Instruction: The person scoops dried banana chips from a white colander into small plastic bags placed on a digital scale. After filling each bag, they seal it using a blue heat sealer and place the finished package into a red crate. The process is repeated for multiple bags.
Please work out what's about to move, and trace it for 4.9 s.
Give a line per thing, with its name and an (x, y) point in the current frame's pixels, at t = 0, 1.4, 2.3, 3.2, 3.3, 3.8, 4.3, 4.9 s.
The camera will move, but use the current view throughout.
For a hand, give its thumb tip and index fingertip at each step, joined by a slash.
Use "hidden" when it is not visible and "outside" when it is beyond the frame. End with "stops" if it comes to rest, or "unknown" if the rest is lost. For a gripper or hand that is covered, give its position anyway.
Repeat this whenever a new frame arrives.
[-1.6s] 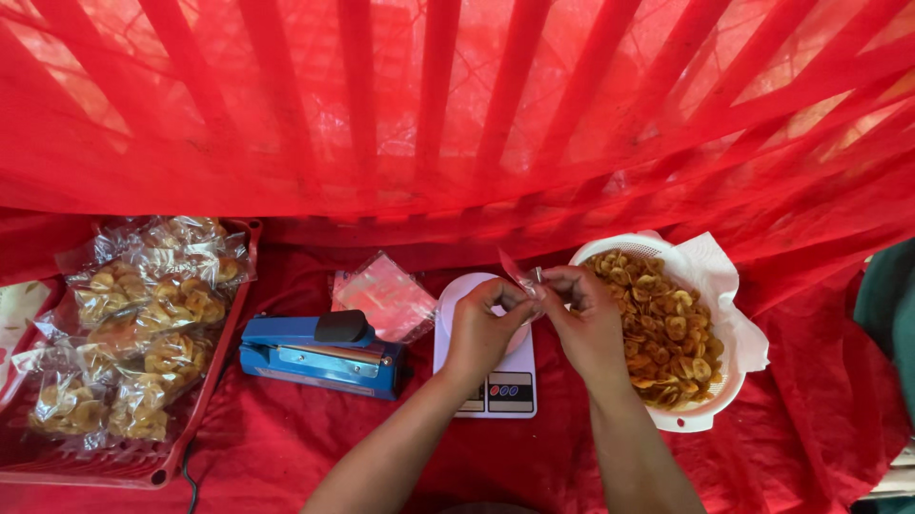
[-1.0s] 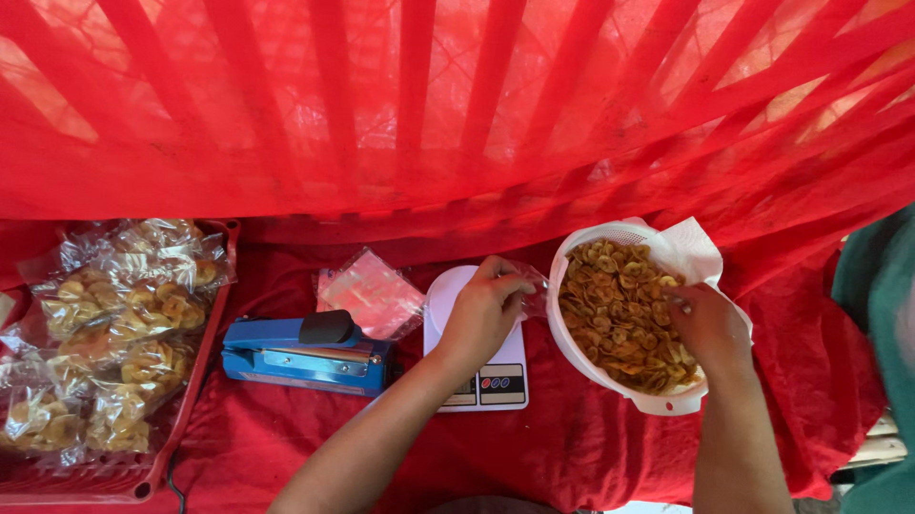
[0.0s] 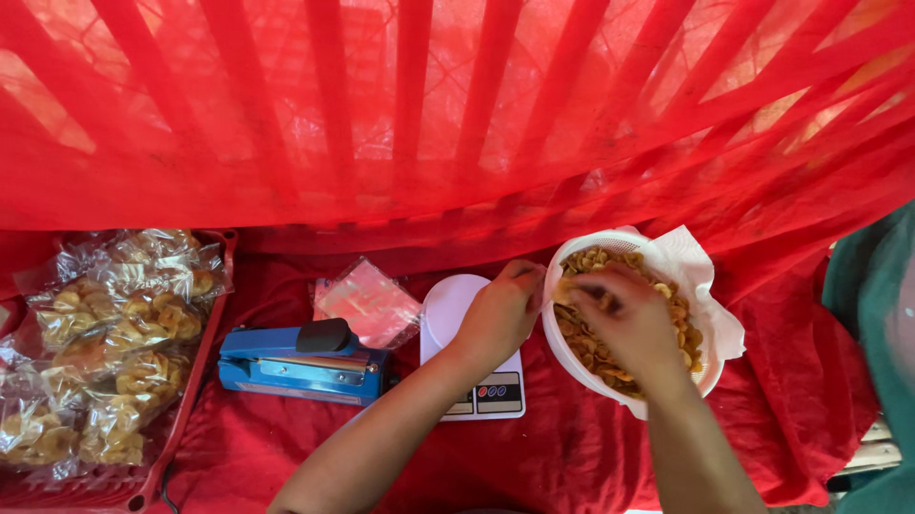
small clear plastic bag: (538, 293) (543, 295) (535, 294) (526, 284) (521, 284) (535, 293) (528, 286) (544, 301)
left hand: (538, 296)/(544, 279) (545, 296)/(543, 276) (534, 302)/(537, 270) (527, 291)/(523, 273) (522, 283)/(520, 261) (538, 300)/(537, 283) (523, 287)/(521, 272) (555, 302)/(545, 283)
right hand: (573, 299)/(572, 280) (550, 288)/(548, 269) (633, 264)/(627, 260) (601, 257)/(603, 247) (597, 284)/(595, 270) (593, 261)/(591, 256) (601, 301)/(597, 280) (556, 287)/(560, 275)

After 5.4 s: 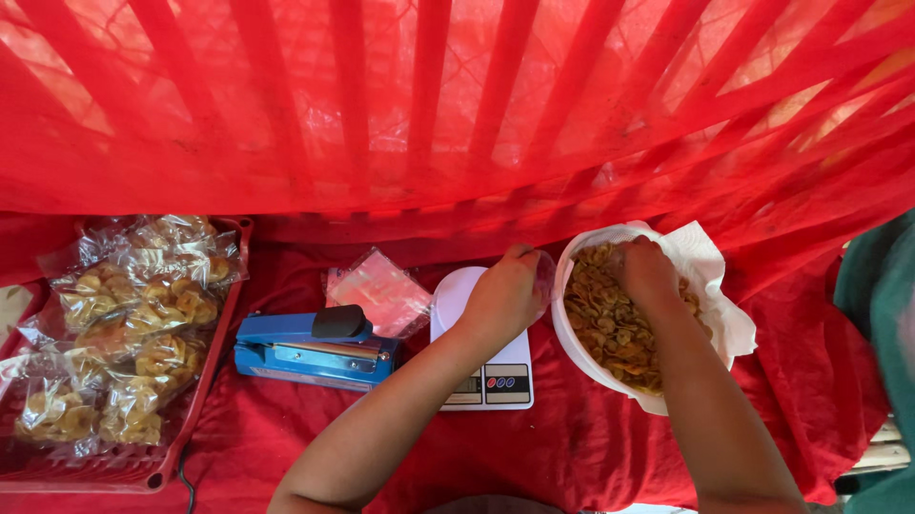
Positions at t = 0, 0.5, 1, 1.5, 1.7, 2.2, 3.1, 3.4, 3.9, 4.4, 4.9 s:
small clear plastic bag: (542, 280) (557, 285) (552, 282) (561, 283) (543, 277) (538, 277) (541, 276) stops
left hand: (541, 289)/(539, 261) (564, 278)/(556, 265) (550, 286)/(546, 263) (568, 288)/(559, 271) (536, 285)/(539, 260) (526, 286)/(530, 260) (532, 281)/(536, 261) (541, 288)/(540, 266) (550, 286)/(548, 262) (547, 286)/(545, 264) (541, 284)/(545, 264)
right hand: (614, 268)/(616, 257) (568, 264)/(568, 257) (631, 274)/(637, 274) (578, 258)/(575, 257) (619, 240)/(622, 242) (609, 248)/(603, 244) (601, 281)/(603, 275) (619, 284)/(619, 277) (587, 250)/(588, 241) (599, 263)/(600, 255) (589, 258)/(588, 254)

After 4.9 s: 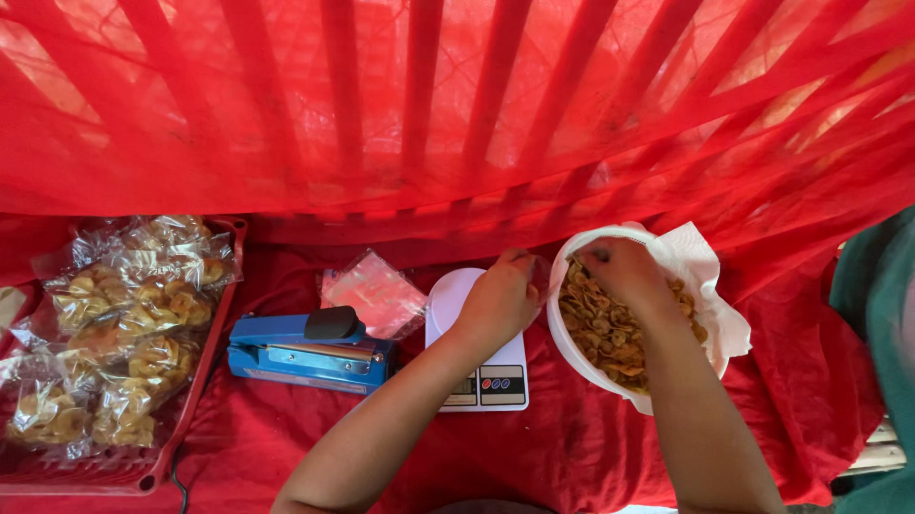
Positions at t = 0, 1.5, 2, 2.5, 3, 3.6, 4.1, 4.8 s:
left hand: (532, 287)/(536, 267) (534, 290)/(528, 263) (551, 283)/(541, 261) (529, 285)/(525, 260) (542, 288)/(534, 264) (524, 286)/(528, 263) (532, 287)/(533, 264) (548, 285)/(539, 262)
right hand: (581, 261)/(580, 256) (597, 268)/(597, 266) (570, 255)/(565, 251) (574, 275)/(582, 273) (580, 271)/(573, 258) (602, 283)/(597, 283) (580, 275)/(575, 267) (572, 269)/(567, 260)

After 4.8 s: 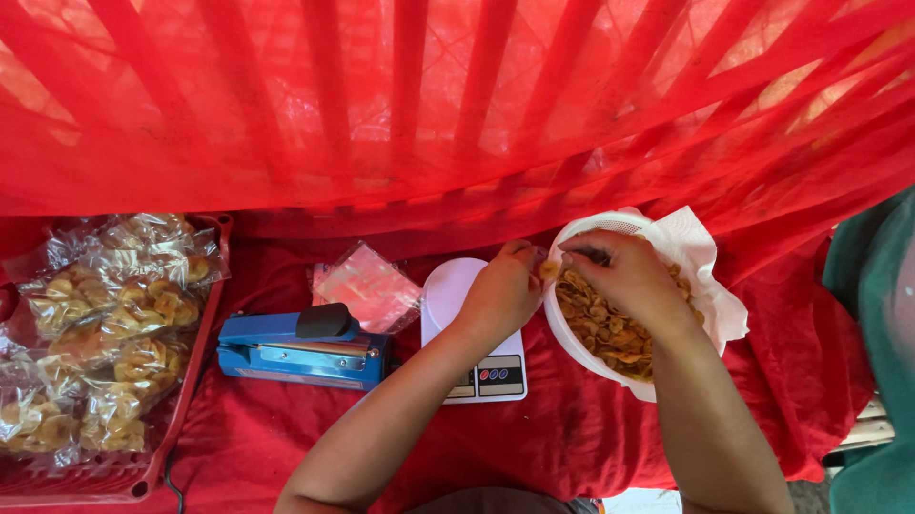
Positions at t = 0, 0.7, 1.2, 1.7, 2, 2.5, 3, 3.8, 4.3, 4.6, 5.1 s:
small clear plastic bag: (539, 276) (533, 278) (516, 271) (532, 279) (533, 277) (527, 272) (534, 273) (523, 266) (527, 279) (508, 269) (519, 264)
left hand: (547, 276)/(536, 252) (536, 279)/(535, 256) (510, 273)/(512, 250) (544, 285)/(534, 265) (538, 281)/(535, 258) (530, 281)/(531, 262) (538, 280)/(538, 257) (521, 275)/(519, 242) (527, 285)/(530, 258) (497, 266)/(511, 252) (511, 289)/(513, 269)
right hand: (571, 259)/(566, 250) (574, 273)/(575, 263) (559, 292)/(557, 279) (583, 267)/(593, 273) (561, 252)/(574, 258) (592, 267)/(591, 265) (542, 275)/(538, 265) (568, 274)/(577, 267) (545, 261)/(545, 257) (538, 261)/(520, 249) (545, 254)/(534, 230)

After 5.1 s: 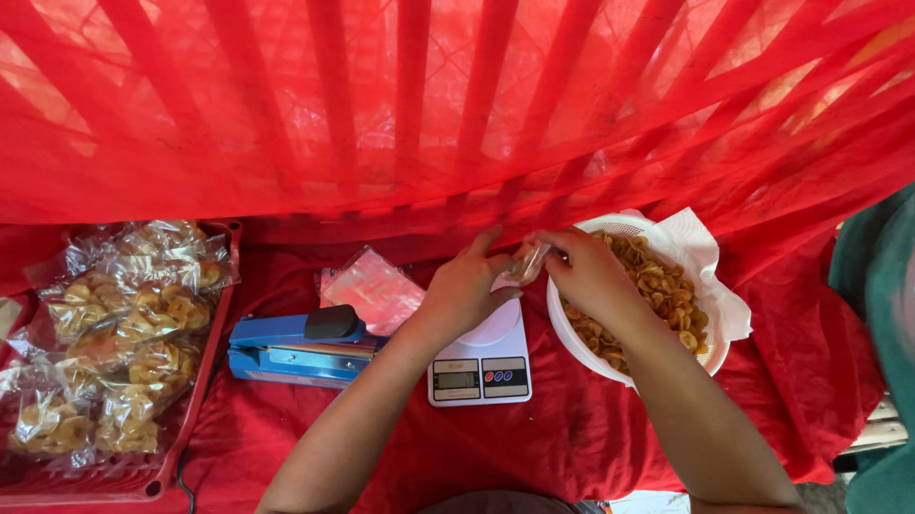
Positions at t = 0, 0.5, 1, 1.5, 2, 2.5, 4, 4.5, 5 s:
small clear plastic bag: (520, 267) (506, 287) (485, 303) (482, 309) (482, 309) (482, 309) (531, 296) (525, 283) (527, 291)
left hand: (513, 291)/(514, 271) (470, 284)/(475, 280) (469, 317)/(475, 306) (466, 348)/(472, 338) (464, 363)/(481, 348) (463, 362)/(480, 333) (539, 296)/(543, 267) (522, 288)/(528, 256) (524, 297)/(529, 265)
right hand: (546, 256)/(535, 233) (529, 290)/(526, 282) (508, 339)/(491, 318) (521, 348)/(489, 327) (523, 360)/(495, 343) (521, 359)/(496, 334) (583, 258)/(578, 248) (597, 304)/(590, 287) (584, 287)/(579, 281)

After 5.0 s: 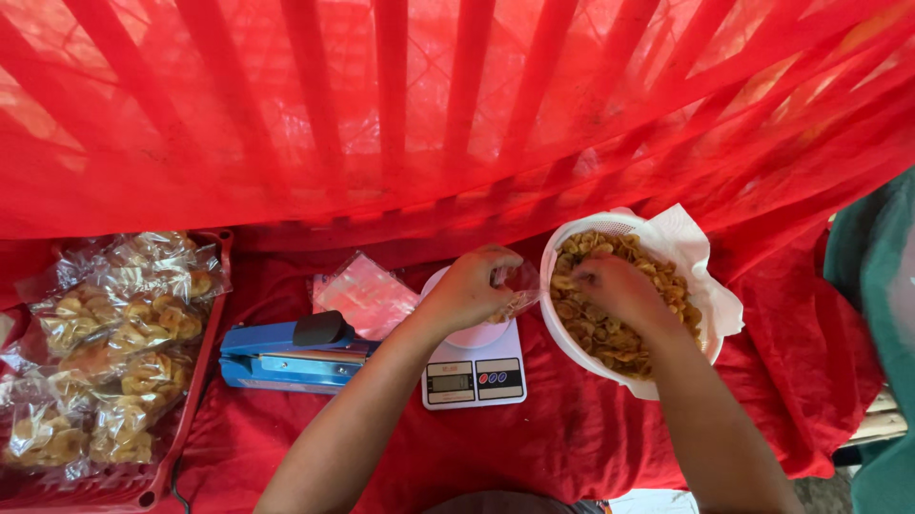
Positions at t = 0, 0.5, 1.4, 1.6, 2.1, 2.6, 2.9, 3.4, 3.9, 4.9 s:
small clear plastic bag: (516, 288) (513, 286) (470, 305) (470, 305) (470, 305) (474, 307) (475, 309) (486, 294) (493, 280) (475, 298)
left hand: (513, 295)/(518, 263) (510, 293)/(518, 257) (463, 355)/(486, 340) (464, 356)/(487, 340) (462, 349)/(481, 325) (458, 333)/(481, 303) (455, 329)/(473, 314) (479, 292)/(477, 285) (500, 282)/(507, 271) (457, 334)/(477, 317)
right hand: (575, 282)/(571, 276) (556, 264)/(548, 254) (563, 278)/(562, 269) (580, 278)/(575, 269) (588, 303)/(573, 287) (580, 292)/(570, 281) (491, 352)/(486, 339) (505, 304)/(502, 290) (511, 279)/(508, 268) (504, 336)/(495, 327)

